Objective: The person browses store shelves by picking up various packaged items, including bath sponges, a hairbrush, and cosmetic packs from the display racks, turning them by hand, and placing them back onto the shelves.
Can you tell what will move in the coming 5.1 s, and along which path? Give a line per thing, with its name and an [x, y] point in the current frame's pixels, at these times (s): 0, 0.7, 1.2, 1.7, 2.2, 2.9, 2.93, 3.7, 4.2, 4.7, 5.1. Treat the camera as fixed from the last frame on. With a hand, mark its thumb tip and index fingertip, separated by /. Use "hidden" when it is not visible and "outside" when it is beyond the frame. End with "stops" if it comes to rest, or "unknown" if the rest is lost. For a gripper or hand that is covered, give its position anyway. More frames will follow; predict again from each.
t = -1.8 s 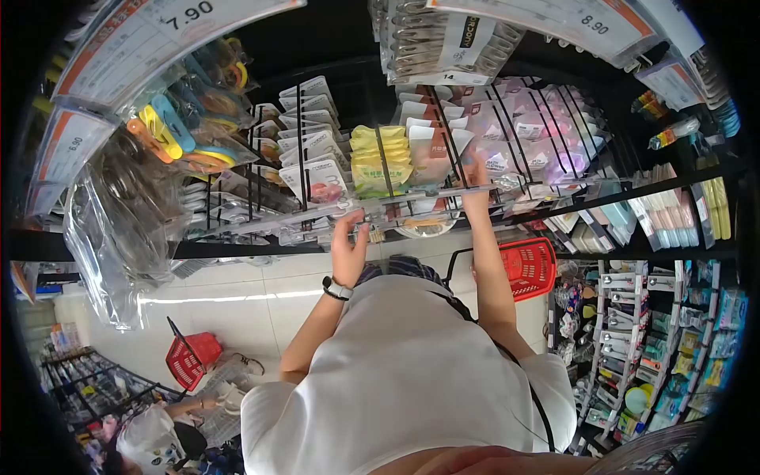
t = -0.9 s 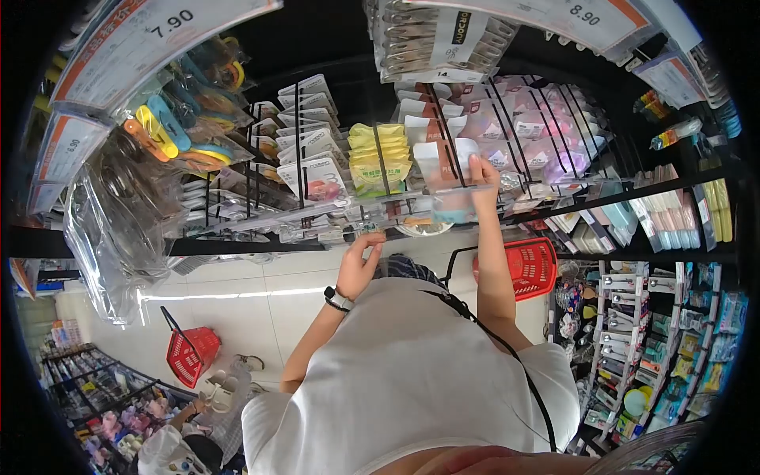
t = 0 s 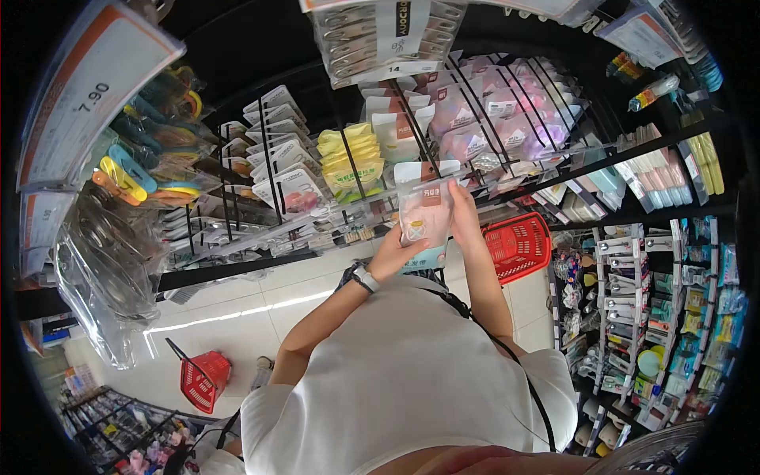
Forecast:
pink and blue pouch with white-brown header: [425, 211] [434, 214] [430, 209] [434, 206] [427, 204] [431, 198] [430, 198] [417, 165] stops
left hand: [427, 244]/[423, 219] [431, 248]/[429, 228] [429, 235]/[424, 218] [431, 234]/[422, 215] [425, 231]/[416, 215] [428, 228]/[421, 210] [428, 228]/[421, 210] [422, 189]/[414, 183] [397, 213]/[395, 207] [389, 231]/[391, 225] [398, 234]/[399, 227]
right hand: [452, 183]/[440, 182] [478, 191]/[451, 185] [468, 194]/[444, 195] [480, 203]/[457, 208] [477, 206]/[455, 212] [472, 208]/[451, 215] [471, 209]/[451, 215] [477, 213]/[457, 218] [488, 188]/[482, 189] [484, 149]/[487, 145] [490, 146]/[493, 142]

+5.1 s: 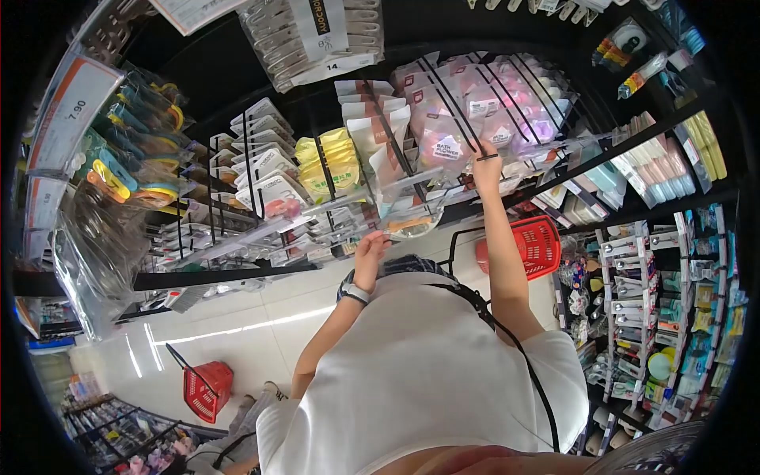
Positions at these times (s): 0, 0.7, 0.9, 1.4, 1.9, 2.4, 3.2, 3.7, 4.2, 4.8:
packaged pink bath flower sponge: [446, 144] [462, 194] [458, 204] [439, 218] [446, 215] [465, 199] [471, 193] [465, 187] [450, 147] [439, 138]
left hand: [380, 239]/[383, 232] [430, 236]/[414, 208] [444, 237]/[429, 201] [429, 239]/[419, 217] [439, 243]/[428, 217] [452, 238]/[441, 207] [457, 233]/[436, 196] [447, 237]/[427, 202] [427, 230]/[415, 205] [406, 218]/[401, 202]
right hand: [470, 145]/[474, 141] [491, 182]/[487, 183] [485, 189]/[481, 191] [484, 196]/[473, 197] [454, 229]/[447, 216] [470, 217]/[465, 199] [474, 207]/[473, 193] [473, 201]/[472, 188] [460, 154]/[462, 152] [466, 157]/[463, 156]

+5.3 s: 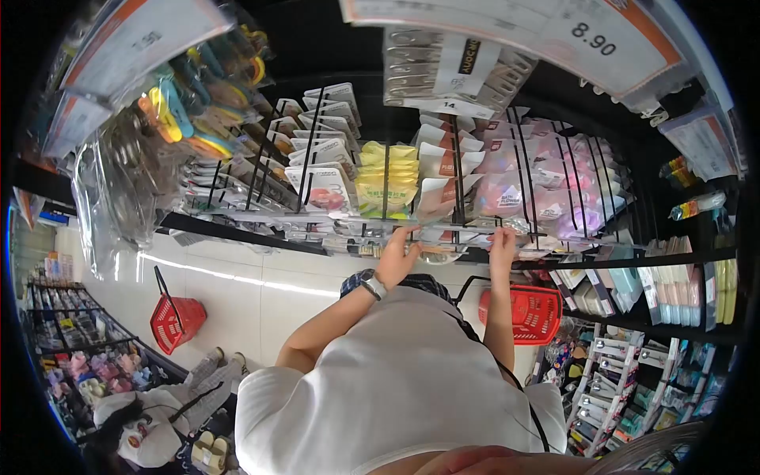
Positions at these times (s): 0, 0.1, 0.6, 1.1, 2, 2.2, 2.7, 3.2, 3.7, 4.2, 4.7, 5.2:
left hand: [419, 245]/[416, 229] [412, 244]/[408, 228] [308, 229]/[303, 222] [278, 185]/[261, 176] [257, 203]/[270, 204] [260, 218]/[272, 219] [271, 238]/[279, 235] [281, 256]/[280, 246] [276, 248]/[277, 239] [275, 245]/[267, 227] [275, 239]/[277, 233] [281, 201]/[278, 193]
right hand: [498, 230]/[497, 231] [489, 230]/[488, 231] [435, 238]/[435, 245] [380, 243]/[380, 252] [345, 246]/[343, 254] [325, 252]/[326, 257] [279, 270]/[283, 266] [271, 290]/[277, 286] [285, 287]/[295, 279] [271, 279]/[281, 270] [267, 273]/[281, 258] [297, 276]/[312, 262]

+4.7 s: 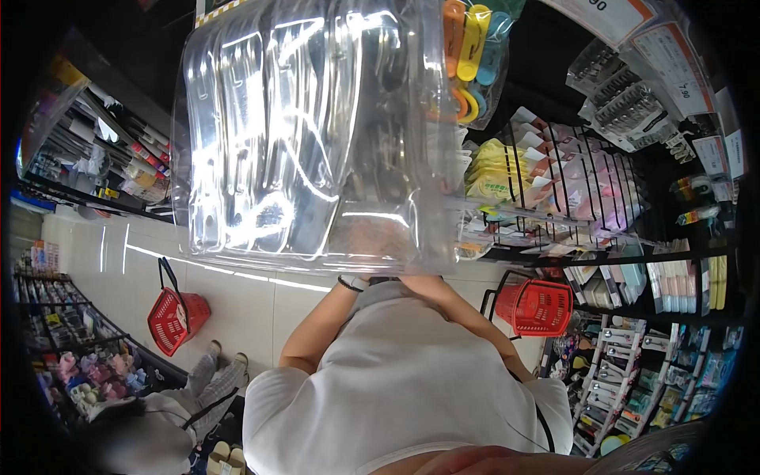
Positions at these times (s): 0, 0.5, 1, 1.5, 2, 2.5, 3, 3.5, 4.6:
packaged purple bath sponge: [613, 215] [613, 215] [613, 215] [613, 215] [613, 215] [613, 215] [613, 215] [613, 215] [613, 235]
left hand: [388, 224]/[383, 218] [397, 183]/[387, 176] [414, 199]/[398, 178] [434, 178]/[402, 150] [432, 203]/[412, 175] [439, 240]/[440, 230] [520, 255]/[520, 249] [541, 265]/[536, 260] [616, 254]/[609, 237]
right hand: [385, 262]/[391, 246] [407, 265]/[415, 250] [413, 270]/[417, 258] [422, 275]/[425, 266] [452, 276]/[452, 269] [525, 262]/[520, 259] [573, 253]/[568, 249] [598, 244]/[593, 240] [627, 239]/[616, 234]

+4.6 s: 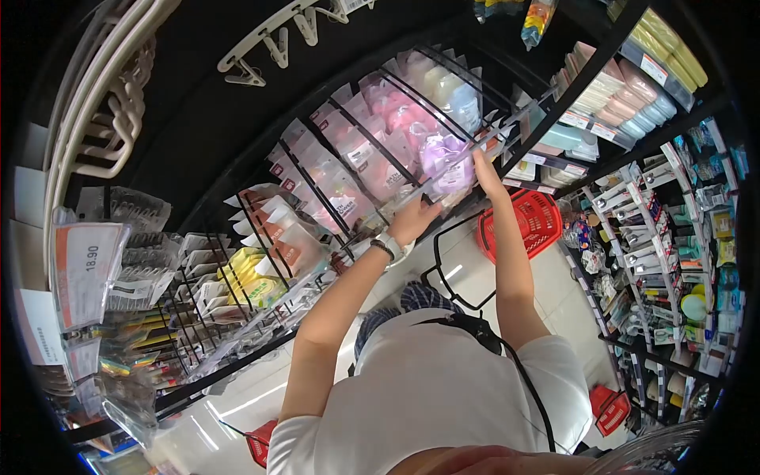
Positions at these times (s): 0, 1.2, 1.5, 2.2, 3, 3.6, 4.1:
packaged purple bath sponge: [448, 165] [460, 186] [450, 168] [438, 149] stops
packaged blue bath sponge: [464, 107] [464, 107] [464, 107] [464, 107] [464, 105] [483, 123] [505, 150]
left hand: [444, 207]/[430, 186] [460, 258]/[446, 217] [438, 271]/[427, 239] [387, 287]/[383, 272] [390, 284]/[389, 272] [394, 288]/[393, 275] [396, 287]/[395, 274]
right hand: [476, 145]/[467, 147] [482, 154]/[471, 161] [470, 143]/[466, 146] [473, 115]/[481, 119] [468, 122]/[479, 124] [498, 117]/[496, 122] [518, 142]/[513, 147]

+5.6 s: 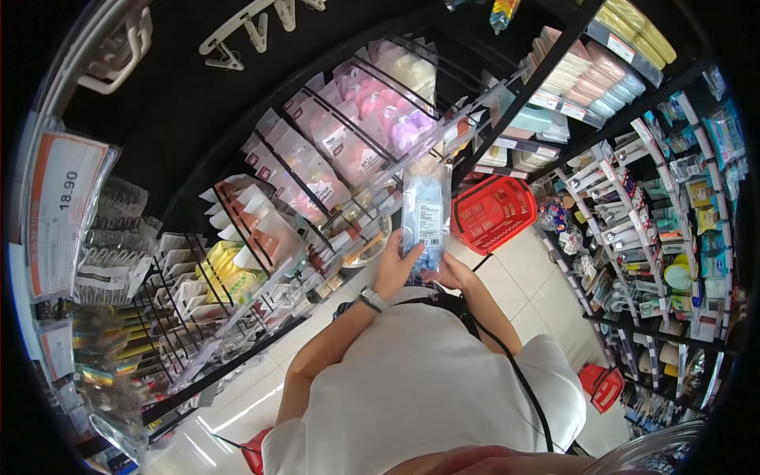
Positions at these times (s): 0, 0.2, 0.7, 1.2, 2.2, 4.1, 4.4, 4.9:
packaged blue bath sponge: [425, 217] [420, 212] [439, 201] [476, 161] [485, 128] [447, 96] [437, 92] [437, 92]
left hand: [420, 246]/[412, 230] [423, 239]/[411, 225] [452, 241]/[437, 224] [404, 255]/[399, 242] [382, 254]/[380, 245] unknown
right hand: [443, 250]/[421, 251] [458, 255]/[428, 251] [463, 230]/[445, 223] [491, 189]/[479, 183] [495, 154]/[481, 149] [466, 125]/[452, 135] [475, 144]/[466, 154] [420, 245]/[422, 251]

